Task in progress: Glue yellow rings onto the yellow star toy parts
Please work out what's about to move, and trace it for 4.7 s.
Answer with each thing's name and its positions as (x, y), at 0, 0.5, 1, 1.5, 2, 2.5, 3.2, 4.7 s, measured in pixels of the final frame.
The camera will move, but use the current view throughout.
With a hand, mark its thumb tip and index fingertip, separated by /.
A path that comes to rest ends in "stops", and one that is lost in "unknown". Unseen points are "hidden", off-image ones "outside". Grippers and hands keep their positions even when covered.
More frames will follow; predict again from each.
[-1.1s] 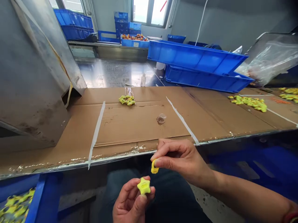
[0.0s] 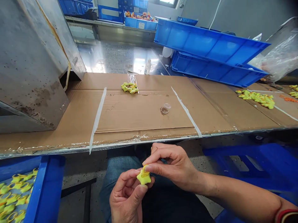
yellow star toy part: (143, 178) (145, 184) (138, 178) (141, 186) (133, 180) (137, 186) (134, 186) (138, 185)
yellow plastic ring: (145, 170) (145, 178) (137, 169) (142, 179) (137, 171) (139, 175) (138, 194) (142, 196)
left hand: (147, 183)/(138, 173) (150, 188)/(139, 179) (138, 177)/(137, 168) (143, 187)/(140, 176) (141, 182)/(130, 174) (141, 188)/(138, 183) (138, 191)/(126, 188) (142, 193)/(136, 186)
right hand: (144, 167)/(143, 167) (147, 178)/(144, 179) (148, 157)/(139, 151) (157, 182)/(146, 185) (159, 178)/(148, 174) (158, 188)/(145, 184) (158, 191)/(154, 187) (144, 193)/(138, 182)

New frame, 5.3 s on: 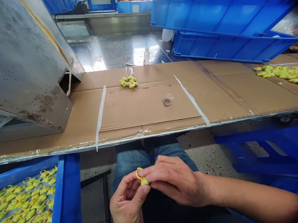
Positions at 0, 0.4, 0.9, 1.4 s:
yellow star toy part: (144, 182) (152, 193) (147, 186) (149, 188)
yellow plastic ring: (139, 173) (147, 182) (146, 176) (147, 178)
left hand: (148, 183)/(139, 173) (160, 197)/(151, 192) (155, 188)/(145, 181) (155, 189)/(147, 183)
right hand: (154, 184)/(145, 180) (158, 197)/(156, 191) (157, 188)/(155, 192) (158, 190)/(155, 195)

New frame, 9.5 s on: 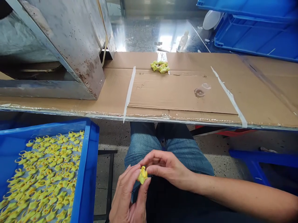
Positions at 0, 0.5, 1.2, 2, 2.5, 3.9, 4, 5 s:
yellow star toy part: (142, 177) (147, 179) (148, 183) (147, 179) (148, 178) (152, 179) (152, 179) (144, 175)
yellow plastic ring: (143, 170) (148, 174) (150, 178) (150, 179) (143, 182) (152, 173) (152, 173) (142, 167)
left hand: (146, 181)/(143, 170) (149, 183)/(142, 170) (152, 185)/(146, 177) (151, 182)/(144, 176) (146, 182)/(140, 170) (155, 181)/(148, 172) (155, 180)/(147, 172) (141, 175)/(141, 164)
right hand: (147, 169)/(143, 165) (150, 175)/(147, 173) (152, 178)/(151, 180) (153, 183)/(147, 178) (156, 180)/(151, 176) (152, 171)/(153, 173) (152, 172)/(152, 173) (154, 166)/(147, 154)

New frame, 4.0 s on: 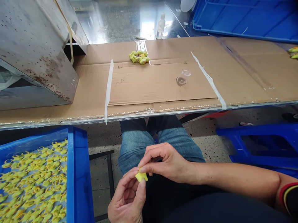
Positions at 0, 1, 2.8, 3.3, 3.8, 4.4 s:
yellow star toy part: (141, 177) (134, 174) (141, 175) (136, 171) (140, 178) (141, 177)
yellow plastic ring: (140, 172) (131, 166) (145, 172) (134, 162) (138, 169) (139, 168)
left hand: (144, 177)/(136, 171) (130, 175)/(130, 164) unknown
right hand: (139, 171)/(140, 172) (140, 165)/(132, 154) (143, 175)/(138, 167) (148, 160)/(141, 153) (152, 171)/(141, 170) (157, 170)/(149, 171)

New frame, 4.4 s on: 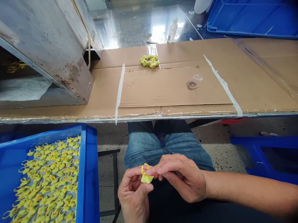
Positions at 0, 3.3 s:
left hand: (151, 183)/(143, 172) (22, 55)/(16, 50)

